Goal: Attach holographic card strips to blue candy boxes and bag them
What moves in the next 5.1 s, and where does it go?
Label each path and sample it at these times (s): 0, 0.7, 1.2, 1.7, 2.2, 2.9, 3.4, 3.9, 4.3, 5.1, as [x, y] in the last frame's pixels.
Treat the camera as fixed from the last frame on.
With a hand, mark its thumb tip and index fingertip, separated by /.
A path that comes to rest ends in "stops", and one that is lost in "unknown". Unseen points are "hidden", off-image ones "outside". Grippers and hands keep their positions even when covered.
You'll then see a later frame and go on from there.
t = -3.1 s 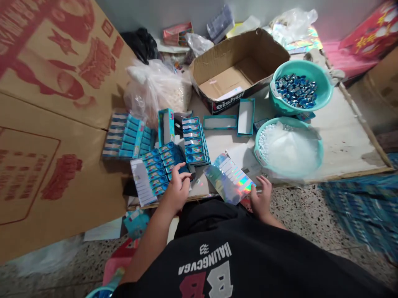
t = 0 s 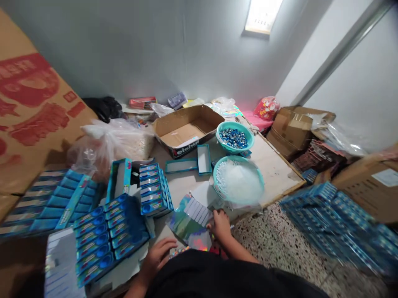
holographic card sheet: [192, 219] [206, 228] [193, 201] [198, 197] [195, 199] stops
holographic card strip: hidden [213, 215] [191, 235] [151, 238] [154, 237] [145, 215] [139, 214] [137, 212] [144, 210] [151, 208]
left hand: [168, 251]/[177, 250] [202, 211]/[210, 204] [186, 224]/[185, 225] [157, 235]/[148, 207] [159, 237]/[156, 211] [138, 218]/[143, 216] [128, 218]/[138, 218] [128, 214]/[131, 213] [134, 210]/[131, 210] [147, 214]/[141, 194]
right hand: [211, 227]/[210, 218] [213, 207]/[207, 201] [214, 188]/[209, 184] [175, 220]/[168, 206] [158, 230]/[157, 237] [153, 206]/[155, 210] [147, 204]/[149, 210] [147, 204]/[147, 208] [155, 204]/[154, 207] [185, 204]/[182, 195]

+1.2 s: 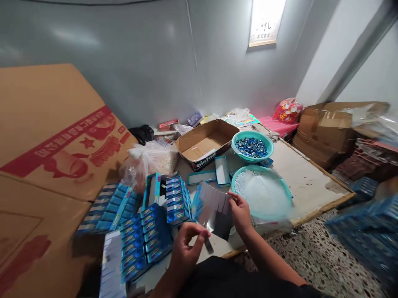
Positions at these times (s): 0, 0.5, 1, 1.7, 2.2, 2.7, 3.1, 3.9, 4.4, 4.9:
holographic card strip: [207, 243] [174, 242] [177, 241] [170, 220] [165, 220] [164, 217] [169, 217] [175, 215] stops
left hand: [203, 231]/[201, 232] [179, 240]/[171, 213] [181, 242]/[179, 217] [164, 223]/[168, 222] [157, 222]/[165, 223] [157, 218]/[159, 218] [162, 216]/[159, 216] [172, 220]/[166, 202] [180, 189]/[175, 180] [188, 203]/[189, 190]
right hand: [229, 197]/[226, 194] [194, 228]/[188, 213] [180, 236]/[179, 241] [176, 213]/[178, 217] [171, 210]/[172, 216] [171, 211]/[171, 215] [178, 212]/[178, 214] [204, 213]/[200, 204] [244, 219]/[246, 201] [259, 219]/[254, 217]

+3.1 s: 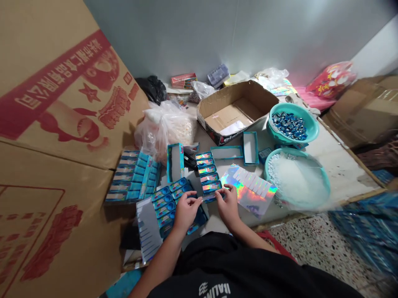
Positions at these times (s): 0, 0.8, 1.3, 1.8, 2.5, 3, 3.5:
clear plastic bag: hidden [297, 181] [297, 181] [294, 186] [288, 185] [261, 246] outside
left hand: [203, 196]/[196, 194] [214, 201]/[208, 183] [218, 168]/[209, 156] [237, 188]/[236, 173] [236, 232]/[234, 218] outside unknown
right hand: [218, 192]/[217, 194] [248, 197]/[244, 187] [286, 206]/[290, 190] [297, 207]/[290, 203] [323, 193]/[314, 200] unknown

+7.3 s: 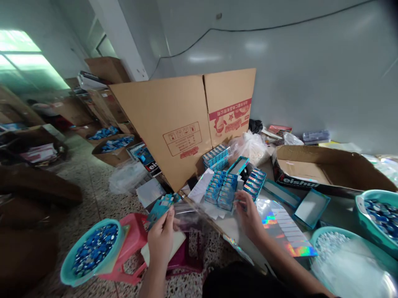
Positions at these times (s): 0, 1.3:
clear plastic bag: [200, 213] [173, 249]
left hand: [173, 212]/[174, 211] [145, 275]/[141, 267]
right hand: [235, 202]/[236, 195] [148, 235]/[140, 215]

